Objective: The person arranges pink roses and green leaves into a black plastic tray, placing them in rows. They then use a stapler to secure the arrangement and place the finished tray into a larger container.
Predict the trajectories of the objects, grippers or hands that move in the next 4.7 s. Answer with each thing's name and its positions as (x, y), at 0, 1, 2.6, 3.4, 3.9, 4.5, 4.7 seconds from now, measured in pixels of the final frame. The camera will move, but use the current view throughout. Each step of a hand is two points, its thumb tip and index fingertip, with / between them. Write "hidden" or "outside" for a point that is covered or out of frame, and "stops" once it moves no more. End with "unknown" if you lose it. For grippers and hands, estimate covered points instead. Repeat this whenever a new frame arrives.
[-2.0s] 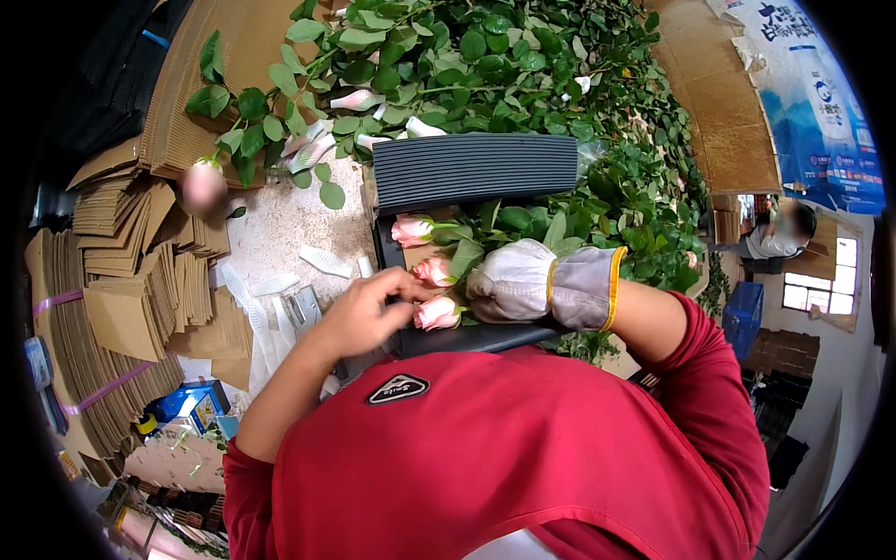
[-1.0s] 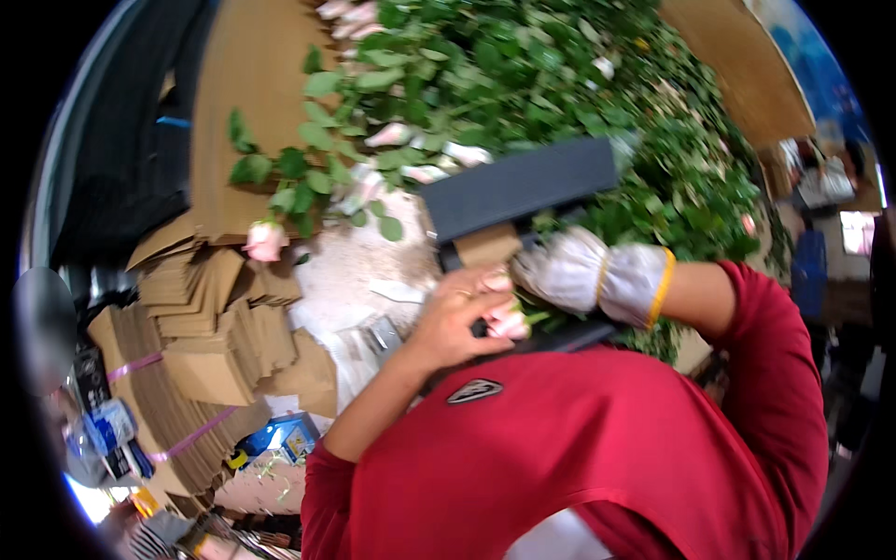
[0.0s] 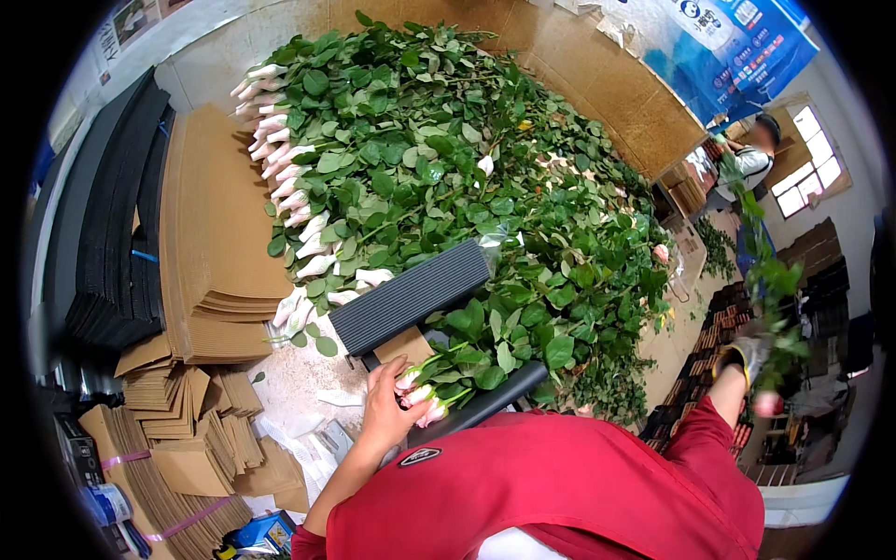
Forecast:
pair of pink roses with leafy stems: hidden (433, 230) outside (408, 348) (481, 273) (436, 359) (440, 349)
white mesh bud sleeve: hidden (395, 222) hidden (399, 373) (366, 386) (337, 397) (337, 397)
left hand: (429, 401)/(410, 368) (429, 409)/(420, 381) (436, 411)/(417, 377) (356, 455)/(339, 426) (429, 391)/(415, 360) (436, 403)/(424, 379) (436, 402)/(427, 380)
right hand: (729, 292)/(731, 278) (484, 201)/(480, 194) unknown

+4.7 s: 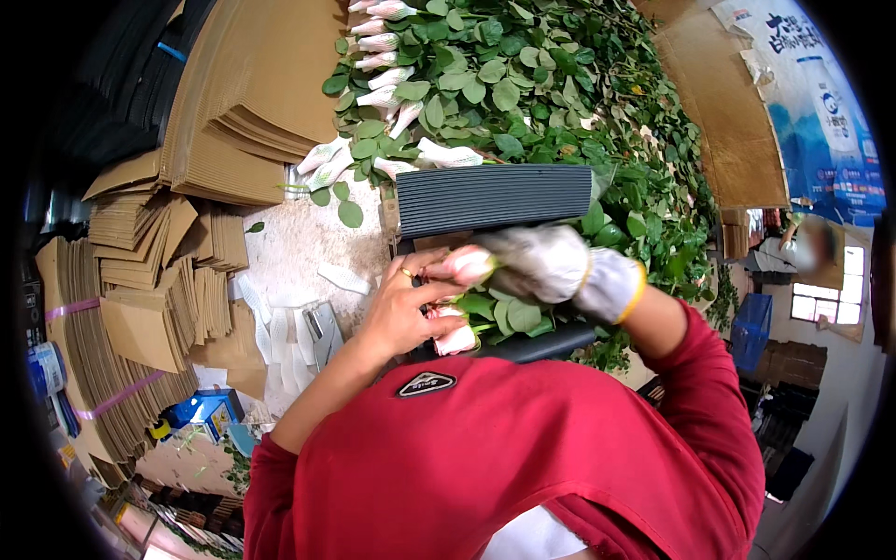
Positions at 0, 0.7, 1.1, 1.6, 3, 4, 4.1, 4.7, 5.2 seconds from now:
pair of pink roses with leafy stems: (479, 263) (452, 259) (440, 267) (425, 243) (449, 252) (452, 249) (452, 249) (447, 248) (451, 238)
left hand: (456, 322)/(457, 293) (448, 309)/(445, 269) (435, 304)/(434, 264) (417, 283)/(416, 242) (430, 293)/(424, 255) (451, 325)/(444, 274) (453, 324)/(446, 275) (454, 315)/(446, 273) (451, 305)/(443, 263)
right hand: (502, 280)/(484, 246) (491, 252)/(474, 233) (479, 262)/(466, 250) (615, 253)/(613, 241) (482, 268)/(474, 244) (482, 324)/(487, 314) (484, 325)/(487, 314) (451, 251)/(432, 247) (611, 352)/(604, 343)

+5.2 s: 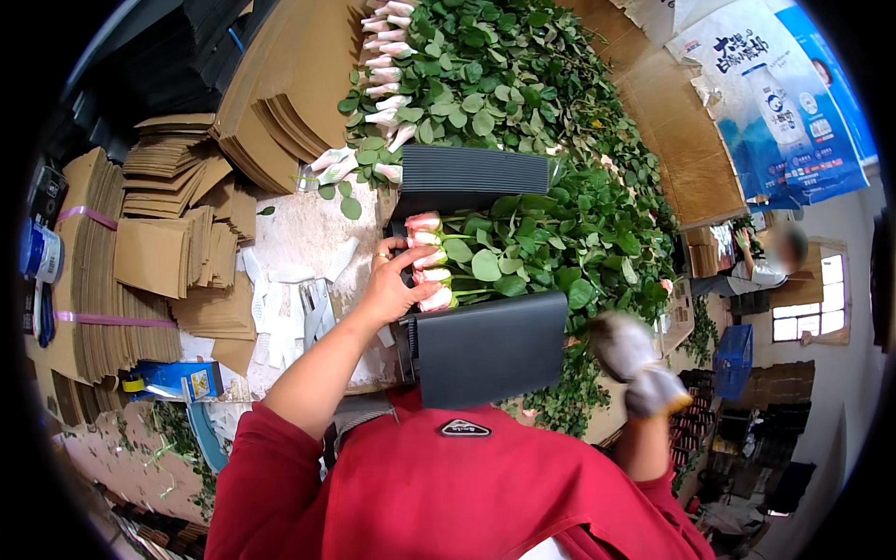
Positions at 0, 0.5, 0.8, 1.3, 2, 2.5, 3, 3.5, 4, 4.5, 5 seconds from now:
black corrugated wrapping sheet: (483, 273) (475, 258) (467, 250) (456, 246) stops
small brown cardboard rectangle: (151, 256) (151, 256) (151, 256) (151, 256) (481, 260) (451, 262) (448, 261) (450, 246) stops
bunch of pink roses with leafy stems: hidden hidden hidden hidden hidden hidden hidden hidden outside (796, 70) outside
left hand: (436, 291)/(430, 253) (421, 286)/(423, 257) (413, 228)/(402, 221) (427, 212)/(428, 188) (401, 217)/(384, 229) (341, 291)/(327, 290) (431, 302)/(438, 245) (425, 320)/(434, 313) (424, 300)/(431, 299) (439, 289)/(430, 289) (420, 183)/(443, 173)
right hand: (585, 338)/(578, 332) (457, 277)/(436, 231) (453, 278)/(430, 233) (220, 233)/(193, 225) (483, 245)/(497, 268) (457, 255)/(457, 266) (455, 258)/(464, 262) (461, 177)/(463, 183) outside (800, 45)/(798, 37) outside

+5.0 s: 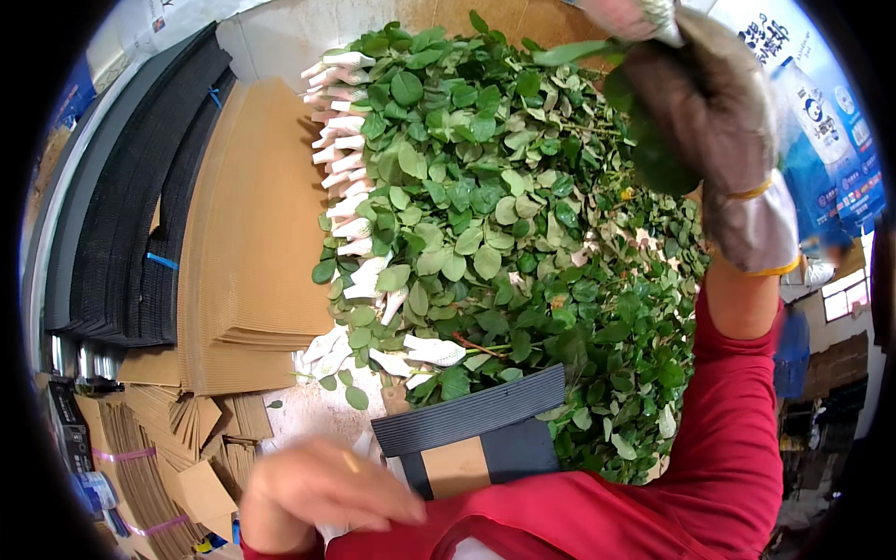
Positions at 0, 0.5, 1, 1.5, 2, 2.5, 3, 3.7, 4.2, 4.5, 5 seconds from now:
bunch of pink roses with leafy stems: (651, 35) (628, 34) (783, 96) (695, 76) (571, 78) (469, 26) hidden (772, 61) (457, 181) (789, 114) (830, 149)
leafy rose in white mesh sleeve: hidden (361, 225) (327, 301) (297, 229) (301, 243) hidden hidden (312, 248) stops
left hand: (396, 466)/(419, 450) (351, 233)/(358, 206) (322, 319)/(311, 288) (275, 241)/(279, 203) (317, 280)/(314, 245) (331, 233)/(319, 189) (335, 219)/(337, 177) (354, 286)/(356, 256) (366, 202)/(362, 165) (363, 285)/(355, 261) (337, 278)/(325, 254)
right hand: (634, 59)/(616, 18) (647, 58)/(642, 17) (779, 111)/(792, 47) (716, 99)/(721, 42) (608, 102)/(584, 34) (463, 47)/(454, 15) unknown

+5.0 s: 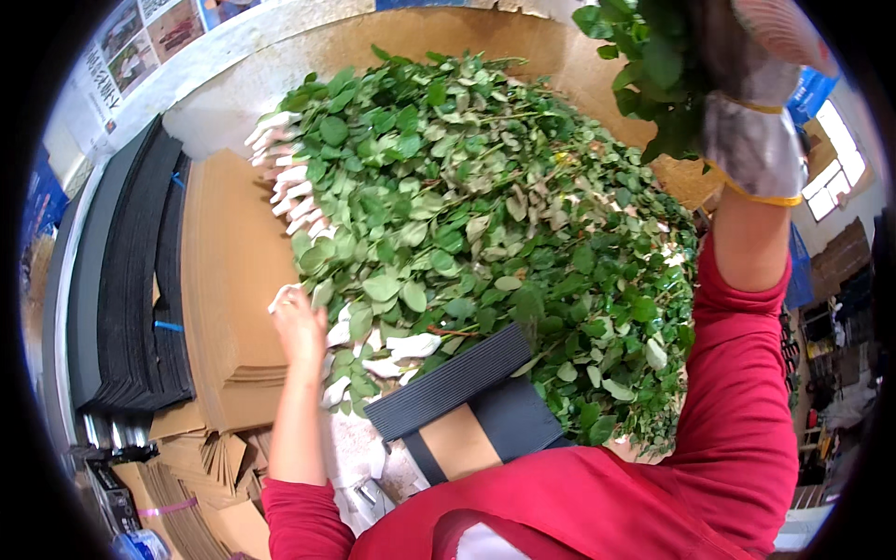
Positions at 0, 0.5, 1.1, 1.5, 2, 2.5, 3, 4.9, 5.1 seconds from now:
bunch of pink roses with leafy stems: (693, 42) (589, 64) (409, 239) (429, 160) (740, 62) (581, 65) (726, 48) (383, 493) (378, 495)
leafy rose in white mesh sleeve: (294, 291) (329, 272) hidden hidden hidden hidden hidden hidden hidden
leafy rose in white mesh sleeve: hidden hidden hidden (367, 326) (354, 318) (342, 306) (362, 293) hidden hidden
white mesh bud sleeve: hidden hidden hidden hidden hidden hidden hidden (426, 517) (408, 549)
left hand: (323, 310)/(307, 292) (322, 292)/(318, 287) (337, 258)/(327, 237) (377, 330)/(358, 295) (358, 331)/(346, 290) (341, 321)/(344, 291) (353, 286)/(370, 272) outside outside
right hand: outside (600, 36)/outside (425, 223)/(404, 201) (441, 177)/(429, 146) unknown

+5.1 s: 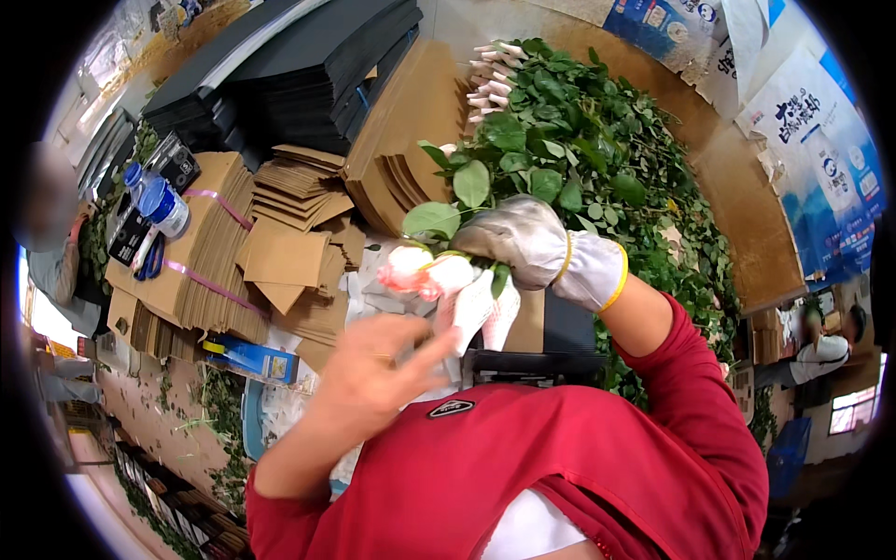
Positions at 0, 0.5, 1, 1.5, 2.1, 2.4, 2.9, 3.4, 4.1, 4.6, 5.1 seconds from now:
bunch of pink roses with leafy stems: (469, 266) (501, 231) (490, 206) (466, 197) (454, 219) (453, 191) (752, 89) (602, 301) (540, 332) (531, 328) (527, 314)
white mesh bud sleeve: (444, 314) (480, 279) hidden hidden hidden hidden hidden hidden hidden hidden hidden
white mesh bud sleeve: (501, 316) (542, 292) (531, 270) (501, 250) (479, 282) (486, 267) hidden hidden hidden hidden hidden
left hand: (413, 371)/(435, 340) (408, 377)/(409, 350) (424, 364)/(399, 351) (492, 289)/(483, 297) (451, 315)/(432, 335) (422, 342)/(420, 351) (405, 366)/(417, 319) (503, 353)/(520, 311) (501, 370)/(508, 355) (507, 362)/(523, 342) (507, 366)/(520, 332)
right hand: (489, 256)/(466, 244) (510, 239)/(491, 207) (498, 213)/(484, 199) (471, 208)/(460, 173) (466, 221)/(442, 195) (455, 203)/(445, 160) (755, 81)/(751, 56) (624, 301)/(613, 289) (551, 339)/(541, 317) (549, 340)/(540, 324) (560, 311)/(546, 289)

